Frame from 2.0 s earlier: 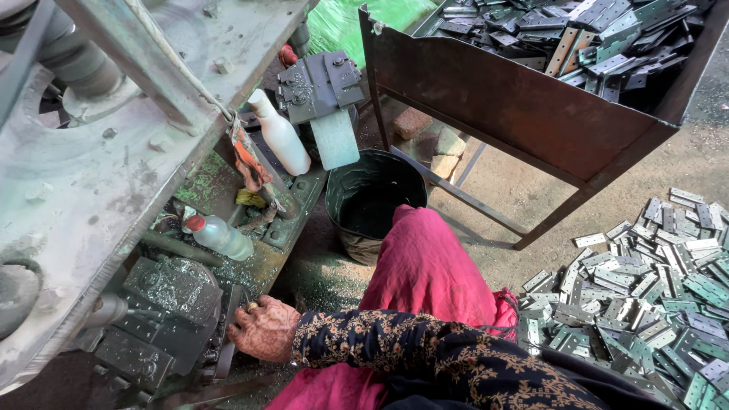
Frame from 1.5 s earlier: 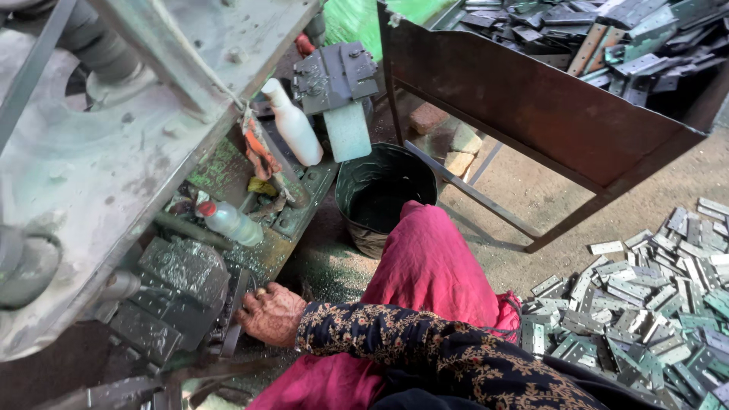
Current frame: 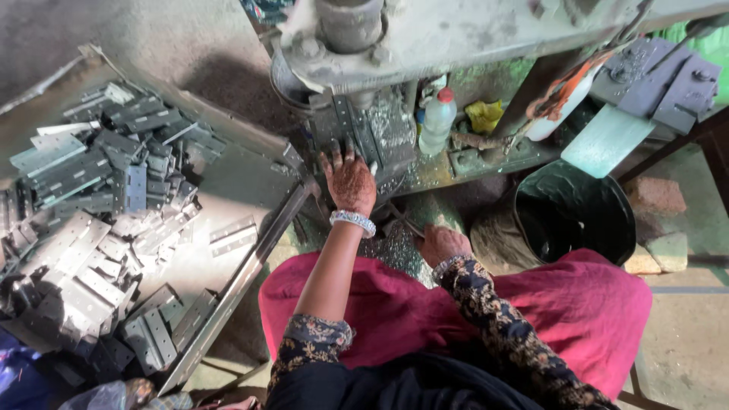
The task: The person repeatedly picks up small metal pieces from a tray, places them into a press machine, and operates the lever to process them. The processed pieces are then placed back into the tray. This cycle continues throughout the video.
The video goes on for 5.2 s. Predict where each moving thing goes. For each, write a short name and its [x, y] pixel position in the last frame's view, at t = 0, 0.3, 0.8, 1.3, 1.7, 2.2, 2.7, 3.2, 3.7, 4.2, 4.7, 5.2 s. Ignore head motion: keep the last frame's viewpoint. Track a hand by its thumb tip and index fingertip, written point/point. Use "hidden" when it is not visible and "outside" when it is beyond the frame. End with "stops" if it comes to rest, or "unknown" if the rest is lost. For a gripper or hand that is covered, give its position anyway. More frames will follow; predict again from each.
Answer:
metal press lever: [408, 224] [412, 230] [410, 228] [406, 220] [409, 227] [398, 198] [407, 207] [414, 231] [412, 228] [409, 219] [408, 215] [418, 210]
perforated metal hinge plates: [344, 128] [344, 126] [344, 128] [344, 122] [342, 117] [348, 122] [349, 148] [351, 135] [349, 130] [342, 124] [343, 119] hidden
left hand: [367, 164]/[357, 156] [369, 157]/[354, 146] [360, 156]/[352, 144] [359, 155]/[352, 145] [357, 150]/[350, 140] [362, 154]/[361, 141] [367, 180]/[356, 163] [375, 164]/[359, 155] [371, 157]/[357, 147] [362, 155]/[352, 141] [363, 144]/[355, 136] [329, 196]/[319, 174]
right hand: [407, 235]/[426, 234] [409, 239]/[425, 237] [410, 236]/[428, 232] [408, 240]/[426, 237] [405, 238]/[421, 233] [392, 202]/[405, 194] [400, 206]/[415, 200] [410, 242]/[429, 239] [411, 242]/[430, 239] [410, 237]/[428, 232] [413, 233]/[432, 237] [428, 213]/[442, 198]

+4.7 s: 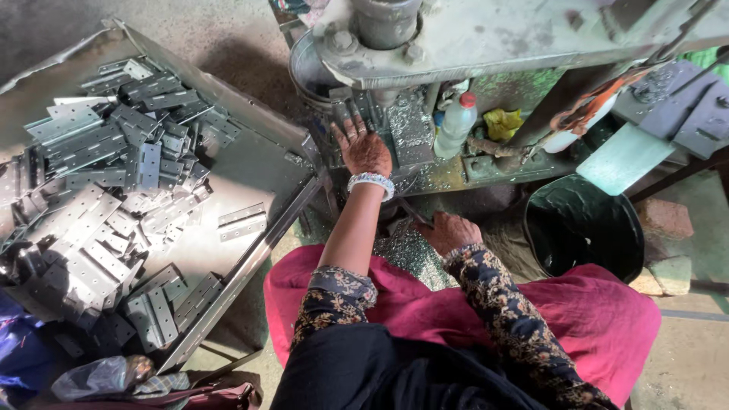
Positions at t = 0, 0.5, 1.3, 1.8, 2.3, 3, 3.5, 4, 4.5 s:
metal press lever: [415, 215] [426, 211] [420, 211] [422, 214] [417, 217] [417, 230] [416, 227] [412, 216] [411, 205]
perforated metal hinge plates: [241, 222] [241, 222] [253, 199] [259, 196] [370, 145] [367, 122] [367, 124] [366, 116] [366, 128]
left hand: [377, 141]/[369, 132] [339, 190]/[330, 167] [269, 203]/[243, 184] [267, 204]/[248, 187] [374, 157]/[365, 141] [385, 162]/[371, 148] [380, 158]/[372, 147] [375, 145]/[368, 134] [378, 161]/[369, 147]
right hand: [419, 234]/[437, 239] [436, 215]/[451, 202] [428, 220]/[441, 214] [427, 222]/[442, 214] [421, 228]/[437, 213] [417, 243]/[432, 242] [419, 241]/[436, 238] [416, 239]/[435, 235] [413, 216]/[430, 207]

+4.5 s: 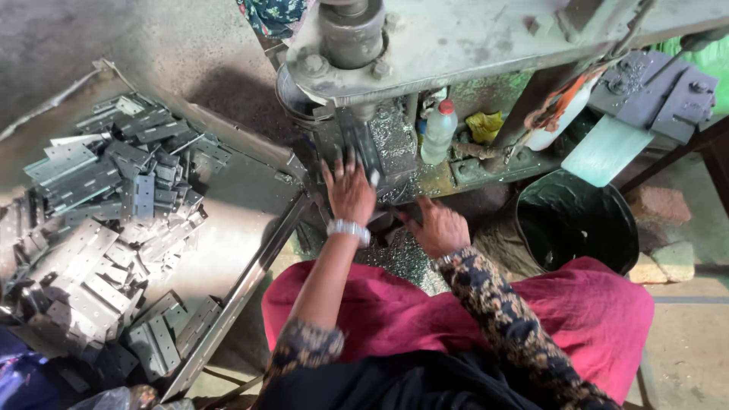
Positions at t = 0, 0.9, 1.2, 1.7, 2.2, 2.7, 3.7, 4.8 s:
metal press lever: [404, 213] [404, 214] [412, 236] [412, 235] [414, 233] [431, 232] [431, 202] [431, 210]
left hand: [368, 174]/[359, 160] [379, 174]/[364, 171] [376, 173]/[363, 169] [369, 168]/[359, 159] [367, 161]/[360, 150] [372, 169]/[365, 150] [231, 250]/[210, 256] [121, 297]/[62, 350]
right hand: [407, 224]/[423, 213] [404, 222]/[422, 209] [414, 250]/[432, 245] [413, 249]/[431, 242] [415, 249]/[433, 247] [432, 244]/[445, 231] [447, 208]/[460, 198] [446, 218]/[461, 210]

